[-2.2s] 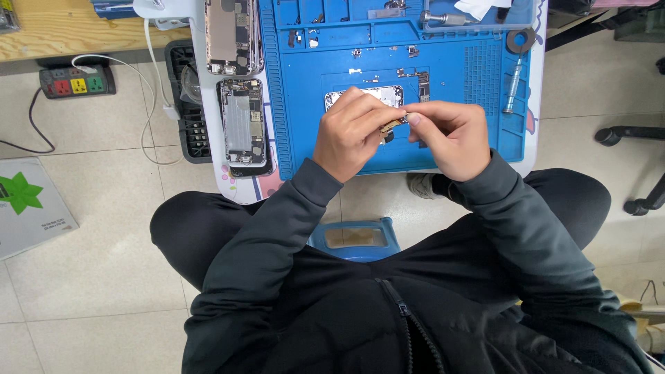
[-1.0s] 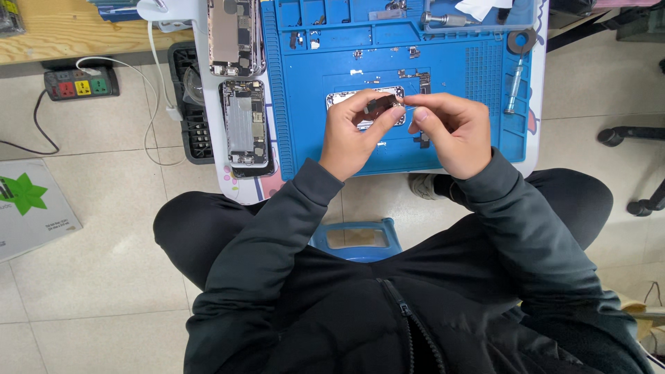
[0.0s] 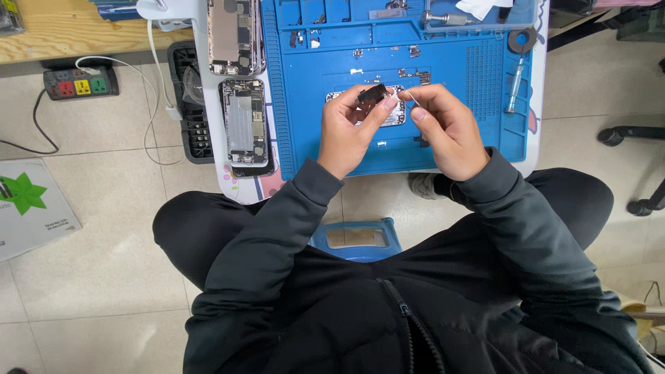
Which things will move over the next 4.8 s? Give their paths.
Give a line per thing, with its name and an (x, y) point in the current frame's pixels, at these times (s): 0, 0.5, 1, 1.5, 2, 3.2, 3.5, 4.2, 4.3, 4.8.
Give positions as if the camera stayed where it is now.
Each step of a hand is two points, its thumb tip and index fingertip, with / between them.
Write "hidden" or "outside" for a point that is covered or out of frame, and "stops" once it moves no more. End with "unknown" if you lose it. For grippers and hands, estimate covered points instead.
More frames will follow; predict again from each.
small black phone component: (373, 95) (378, 95) (380, 94) (385, 98) (387, 102) (390, 101) (392, 114) (391, 165) stops
curved metal tweezers: (415, 101) (423, 98) (415, 106) (415, 108) (413, 112) (414, 110) (415, 120) hidden hidden hidden
left hand: (395, 100)/(395, 90) (397, 103)/(400, 92) (397, 108)/(400, 93) (401, 110)/(405, 96) (405, 116)/(409, 104) (411, 119)/(413, 105) (413, 128)/(415, 113) (410, 179)/(410, 170) (409, 182)/(409, 175) (405, 174)/(409, 176)
right hand: (416, 106)/(401, 94) (426, 101)/(408, 106) (422, 108)/(409, 104) (420, 111)/(409, 104) (413, 114)/(405, 111) (413, 114)/(402, 113) (416, 121)/(407, 121) (419, 159)/(406, 156) (418, 163)/(406, 160) (420, 165)/(407, 168)

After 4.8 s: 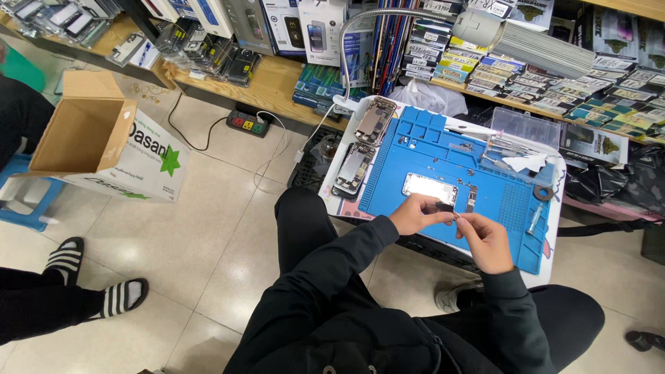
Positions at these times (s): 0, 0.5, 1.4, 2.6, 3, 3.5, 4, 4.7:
small black phone component: (445, 207) (450, 189) (447, 195) (450, 208) (451, 211) (454, 207) stops
left hand: (451, 215)/(453, 220) (458, 201)/(457, 205) (459, 204)/(458, 206) (463, 215)/(461, 218) (463, 220)/(461, 222) (465, 217)/(463, 218) (463, 212)/(463, 215) (462, 211)/(461, 213)
right hand: (461, 220)/(451, 220) (464, 206)/(456, 206) (462, 208)/(451, 210) (469, 218)/(460, 224) (467, 220)/(462, 228) (469, 218)/(461, 225) (469, 216)/(461, 221) (466, 215)/(455, 218)

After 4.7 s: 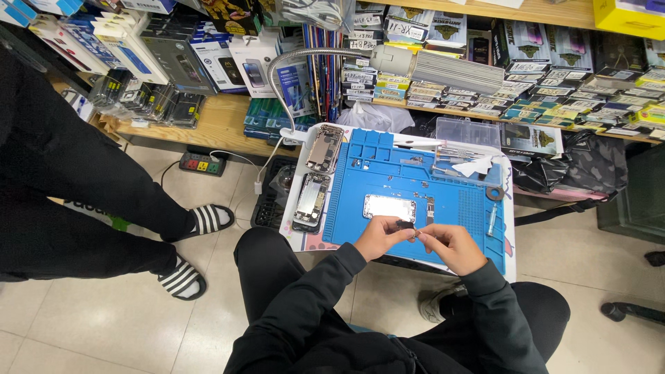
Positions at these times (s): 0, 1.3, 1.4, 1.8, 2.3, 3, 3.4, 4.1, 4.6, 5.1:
small black phone component: (405, 224) (405, 194) (405, 193) (408, 201) (407, 204) (404, 201) (403, 201) (404, 200) stops
left hand: (417, 230)/(417, 232) (420, 201)/(418, 203) (420, 201)/(418, 205) (419, 206)/(420, 208) (418, 210)/(417, 211) (417, 207)/(418, 209) (414, 206)/(416, 208) (415, 205)/(418, 206) (414, 204)/(417, 205) (410, 201)/(415, 200)
right hand: (422, 233)/(413, 238) (422, 201)/(414, 207) (422, 204)/(414, 209) (422, 210)/(415, 215) (420, 212)/(414, 215) (418, 210)/(413, 214) (417, 208)/(411, 211) (418, 208)/(412, 213) (419, 208)/(413, 213) (423, 207)/(415, 207)

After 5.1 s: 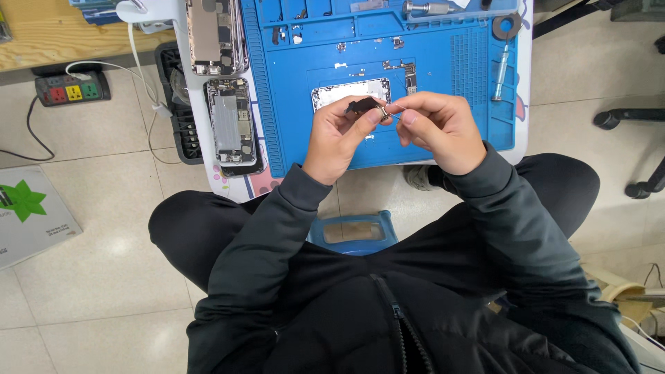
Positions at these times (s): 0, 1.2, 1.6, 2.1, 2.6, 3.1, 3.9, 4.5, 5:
small black phone component: (364, 105) (368, 116) (370, 116) (370, 116) (368, 113) (364, 107) (368, 110) (336, 83) (262, 7)
curved metal tweezers: (397, 115) (397, 120) (396, 116) (395, 116) (394, 112) (399, 107) (408, 98) (414, 88) (438, 88)
left hand: (381, 112)/(388, 105) (387, 123)/(390, 115) (389, 121)/(389, 112) (389, 122)/(388, 112) (386, 121)/(390, 113) (381, 113)/(385, 109) (375, 109)/(383, 113) (349, 88)/(350, 72) (272, 15)/(267, 7)
right hand: (402, 114)/(389, 114) (397, 122)/(389, 123) (395, 117)/(388, 123) (397, 115)/(388, 125) (397, 114)/(388, 124) (395, 110)/(390, 109) (396, 112)/(395, 117) (401, 96)/(394, 89) (443, 83)/(414, 84)

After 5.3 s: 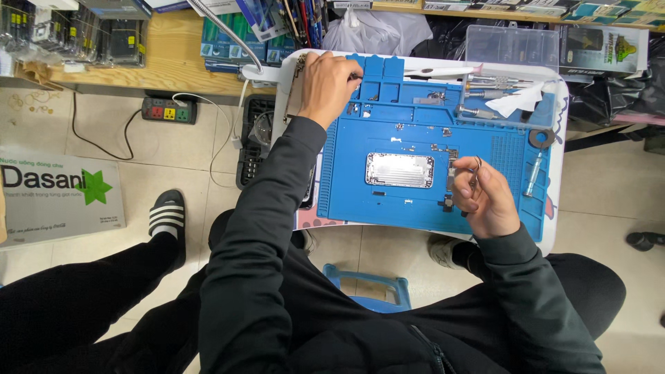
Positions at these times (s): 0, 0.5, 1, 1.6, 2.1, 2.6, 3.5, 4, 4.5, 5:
curved metal tweezers: (477, 171) (472, 179) (465, 180) (463, 180) (460, 183) (468, 180) (502, 177) (518, 175) (507, 172) (505, 186)
left hand: (361, 80)/(359, 76) (361, 84)/(360, 79) (348, 77)/(350, 81) (360, 84)/(356, 83) (345, 77)/(348, 89) (378, 74)/(365, 81) (393, 195)/(375, 194) (381, 167)/(380, 170) (377, 163)/(387, 162) (395, 181)/(406, 178)
right hand: (480, 170)/(455, 166) (475, 182)/(448, 177) (459, 185)/(441, 181) (458, 188)/(441, 182) (451, 191)/(437, 184) (456, 184)/(446, 175) (554, 174)/(537, 161) (511, 171)/(512, 164) (502, 168)/(503, 167) (479, 173)/(479, 173)

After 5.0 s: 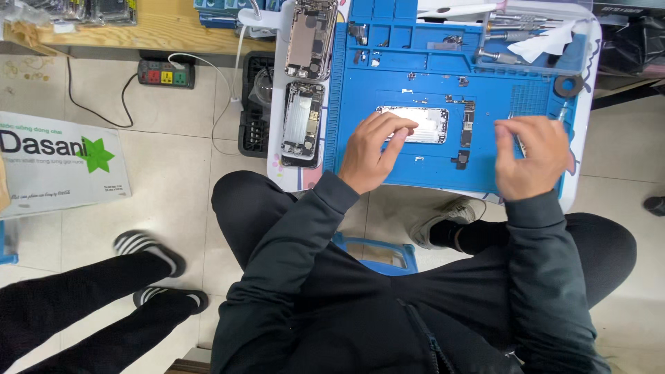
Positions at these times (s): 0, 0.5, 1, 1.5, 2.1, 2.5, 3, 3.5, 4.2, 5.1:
light blue precision screwdriver: (561, 117) (561, 117) (561, 117) (561, 117) (572, 118) (568, 122) (581, 102) (572, 104) (568, 135) (567, 117)
left hand: (405, 133)/(417, 131) (420, 150)/(452, 162) (416, 135)/(425, 136) (403, 119)/(401, 109) (399, 137)/(402, 115) (398, 137)/(402, 117) (403, 137)/(404, 117) (405, 139)/(406, 114) (403, 133)/(420, 106) (400, 127)/(402, 103)
right hand: (497, 126)/(497, 126) (449, 157)/(445, 153) (483, 133)/(501, 118) (569, 107)/(572, 109) (562, 126)/(569, 123) (561, 124)/(567, 121) (577, 104)/(579, 98) (591, 106)/(568, 111) (615, 142)/(569, 141) (561, 120)/(571, 116)

